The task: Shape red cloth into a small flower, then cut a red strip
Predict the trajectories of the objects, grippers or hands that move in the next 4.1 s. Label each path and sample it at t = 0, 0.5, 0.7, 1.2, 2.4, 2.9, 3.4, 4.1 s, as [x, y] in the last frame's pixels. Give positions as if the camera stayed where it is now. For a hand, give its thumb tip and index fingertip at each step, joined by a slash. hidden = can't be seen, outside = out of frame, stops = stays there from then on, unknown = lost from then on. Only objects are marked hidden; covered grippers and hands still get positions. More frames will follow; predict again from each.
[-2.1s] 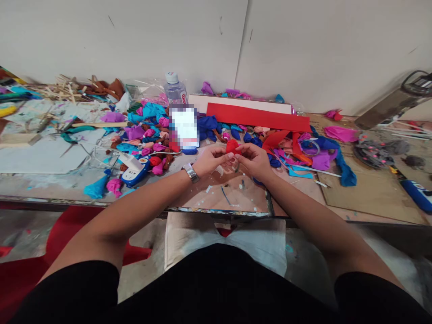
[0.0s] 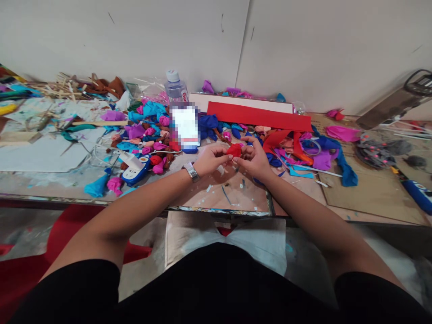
small red cloth flower: [235, 150] [238, 155] [238, 156] [237, 159] [234, 162] stops
right hand: [232, 159]/[241, 142] [231, 163]/[231, 151] [231, 163]/[232, 154] [233, 157]/[233, 155] [234, 158]/[233, 156] [234, 155]/[235, 153] [233, 155]/[235, 156] [236, 156]/[231, 156]

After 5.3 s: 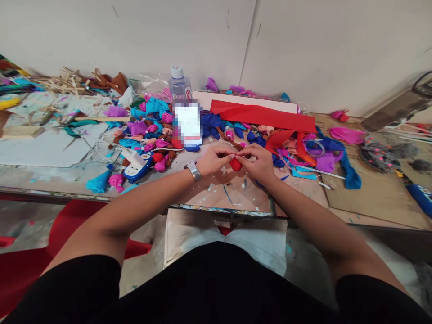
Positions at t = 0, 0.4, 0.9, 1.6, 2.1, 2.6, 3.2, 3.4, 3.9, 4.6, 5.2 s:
small red cloth flower: [236, 164] [234, 161] [233, 164] [233, 161] [235, 162] [233, 160] [234, 161] [234, 159] [233, 162] [231, 159] [229, 155]
left hand: [237, 156]/[237, 157] [236, 153]/[235, 157] [239, 156]/[235, 159] [238, 158]/[235, 159] [237, 155]/[233, 154] [236, 153]/[228, 153] [238, 157]/[233, 156] [236, 153]/[235, 154] [237, 156]/[235, 155] [240, 158]/[234, 158] [237, 162]/[232, 160]

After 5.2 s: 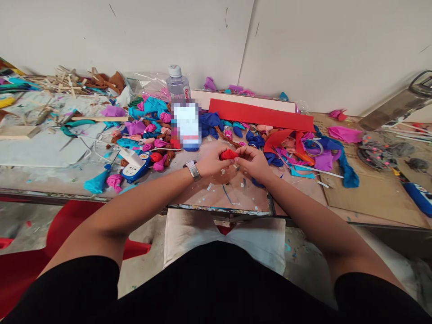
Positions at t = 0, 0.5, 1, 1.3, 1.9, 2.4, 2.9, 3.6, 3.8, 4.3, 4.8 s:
right hand: [233, 159]/[235, 156] [233, 156]/[234, 156] [234, 158]/[235, 157] [234, 156]/[235, 157] [235, 155]/[233, 156] [236, 154]/[236, 153] [236, 153]/[237, 154] [236, 158]/[230, 150] [237, 157]/[231, 150] [239, 150]/[236, 152] [236, 153]/[236, 153]

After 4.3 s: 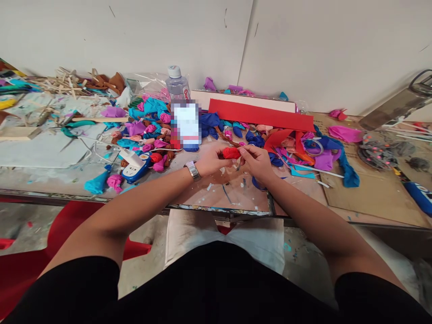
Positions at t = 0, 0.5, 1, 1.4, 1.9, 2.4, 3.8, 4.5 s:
small red cloth flower: [230, 153] [233, 148] [232, 145] [232, 145] [233, 146] stops
left hand: [238, 163]/[234, 159] [235, 155]/[233, 153] [235, 155]/[231, 149] [237, 158]/[235, 150] [236, 162]/[234, 151] [236, 157]/[227, 142] [236, 154]/[233, 151] [235, 154]/[232, 149]

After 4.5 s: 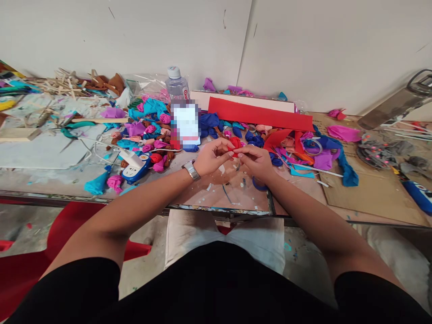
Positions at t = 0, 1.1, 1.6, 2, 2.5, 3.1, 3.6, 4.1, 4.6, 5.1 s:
small red cloth flower: [236, 145] [236, 142] [236, 143] [235, 143] [236, 145] [235, 146] [231, 149] [228, 151] stops
right hand: [238, 154]/[234, 153] [237, 154]/[235, 154] [238, 154]/[236, 154] [237, 154]/[236, 155] [237, 154]/[241, 144] [237, 153]/[243, 140] [235, 154]/[234, 152] [235, 155]/[234, 155] [231, 163]/[228, 151] [233, 159]/[233, 154]

